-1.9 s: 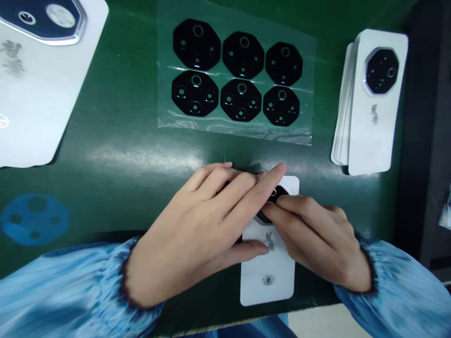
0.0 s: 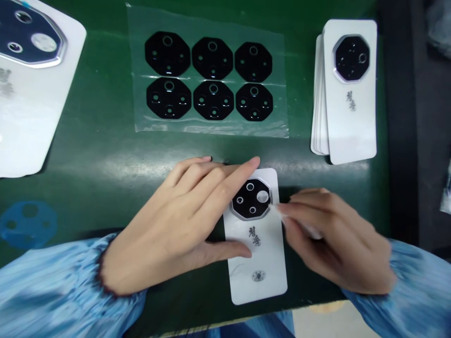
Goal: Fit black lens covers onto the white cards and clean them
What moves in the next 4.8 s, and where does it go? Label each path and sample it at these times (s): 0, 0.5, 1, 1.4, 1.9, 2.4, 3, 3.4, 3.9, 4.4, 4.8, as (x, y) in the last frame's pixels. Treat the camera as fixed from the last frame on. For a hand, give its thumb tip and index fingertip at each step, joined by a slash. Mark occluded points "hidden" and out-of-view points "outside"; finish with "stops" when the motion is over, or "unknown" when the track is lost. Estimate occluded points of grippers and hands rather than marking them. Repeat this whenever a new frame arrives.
black octagonal lens cover: (254, 102) (254, 102) (254, 102) (254, 102) (254, 102) (254, 102) (254, 102) (254, 102) (254, 102) (266, 99) (270, 101)
white cleaning wipe: (295, 220) (258, 209) (294, 211) (258, 209) (301, 210) (282, 224) (301, 215) (300, 220) stops
left hand: (253, 251)/(256, 161) (250, 247)/(257, 163) (252, 246)/(259, 162) (252, 247)/(261, 163) (251, 245)/(259, 162) (251, 245)/(259, 164) (250, 256)/(255, 158) (217, 155)/(226, 142) (264, 122)/(245, 85) (265, 125)/(260, 76) (271, 114)/(267, 75)
right hand: (291, 220)/(282, 208) (273, 243)/(252, 219) (282, 206)/(269, 203) (270, 231)/(253, 220) (284, 206)/(270, 205) (273, 218)/(256, 216) (310, 213)/(297, 214) (317, 194)/(314, 166) (270, 156)/(287, 88) (272, 154)/(290, 86) (274, 153)/(297, 83)

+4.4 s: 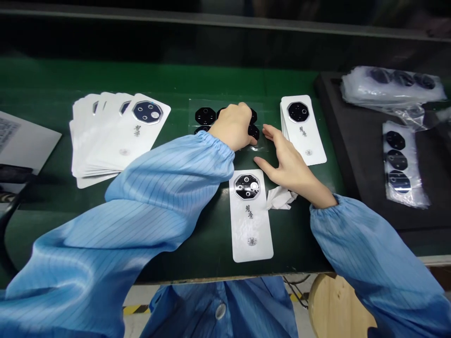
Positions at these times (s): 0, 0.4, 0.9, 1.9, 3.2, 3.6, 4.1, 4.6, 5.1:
black octagonal lens cover: (254, 132) (255, 133) (221, 134) (246, 185) stops
left hand: (254, 145)/(249, 122) (254, 139)/(252, 122) (212, 121)/(227, 118) (247, 200)/(253, 166) (247, 198)/(248, 162) (246, 197)/(248, 162) (244, 196)/(251, 162) (245, 195)/(255, 161) (243, 195)/(255, 160)
right hand: (257, 159)/(262, 126) (258, 159)/(265, 125) (274, 144)/(270, 128) (256, 226)/(255, 168) (256, 225)/(256, 172) unknown

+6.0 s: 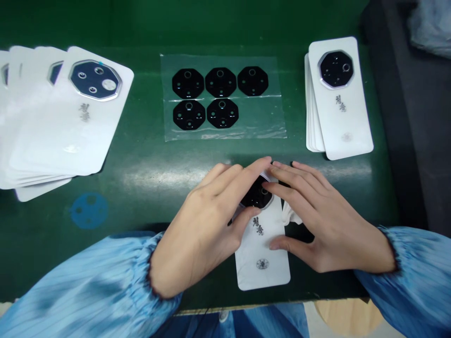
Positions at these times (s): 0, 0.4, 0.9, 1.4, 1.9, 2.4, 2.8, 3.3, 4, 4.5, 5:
white card with camera ring: (260, 228) (260, 228) (260, 228) (260, 228) (260, 228) (256, 230) (249, 246) (217, 286) (199, 290) (198, 269) (357, 107)
black octagonal lens cover: (256, 192) (257, 191) (257, 191) (257, 191) (257, 191) (253, 196) (242, 204) (216, 223) (200, 232) (186, 198) (352, 69)
left hand: (253, 205)/(270, 159) (252, 204)/(270, 157) (251, 204)/(269, 157) (254, 208)/(263, 156) (254, 223)/(243, 162) (248, 217)/(247, 161) (256, 231)/(235, 171) (202, 199)/(211, 186) (189, 200)/(210, 189) (182, 170)/(200, 166) (207, 174)/(225, 177)
right hand: (269, 245)/(263, 186) (269, 244)/(259, 193) (269, 241)/(258, 195) (266, 237)/(257, 194) (250, 224)/(244, 200) (266, 195)/(263, 145) (260, 205)/(252, 162) (247, 211)/(230, 163) (246, 213)/(232, 165) (226, 255)/(223, 153) (365, 93)/(369, 88)

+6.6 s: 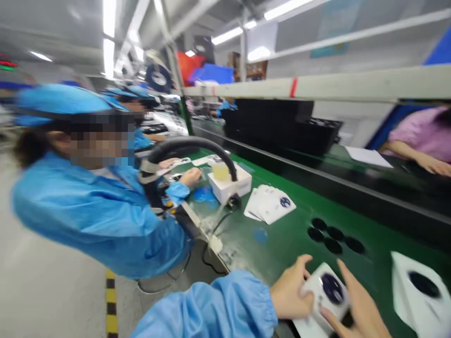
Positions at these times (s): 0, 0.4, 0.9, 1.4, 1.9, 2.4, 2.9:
white card with camera ring: (278, 207) (319, 326) (326, 320) stops
blue protective film: (285, 202) (324, 294) (332, 290) (332, 290) (334, 293) (333, 298) (264, 233)
left hand: (313, 296)/(313, 257) (324, 284)/(323, 282) (335, 283)/(325, 278) (331, 282)/(324, 276) (325, 282)/(325, 283) (311, 289)/(314, 298) (260, 231)/(260, 226)

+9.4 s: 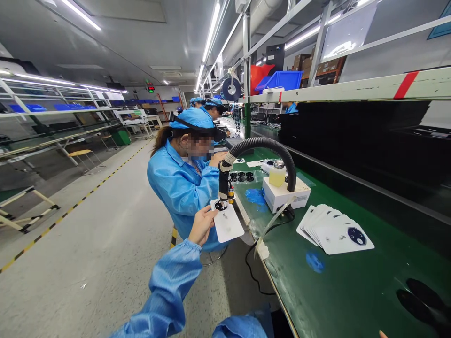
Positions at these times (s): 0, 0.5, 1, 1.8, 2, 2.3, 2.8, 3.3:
white card with camera ring: (227, 220) (229, 219) (258, 291) outside outside outside outside outside
left hand: (219, 205)/(221, 205) (220, 204)/(223, 204) (260, 260)/(256, 246) outside outside outside outside outside

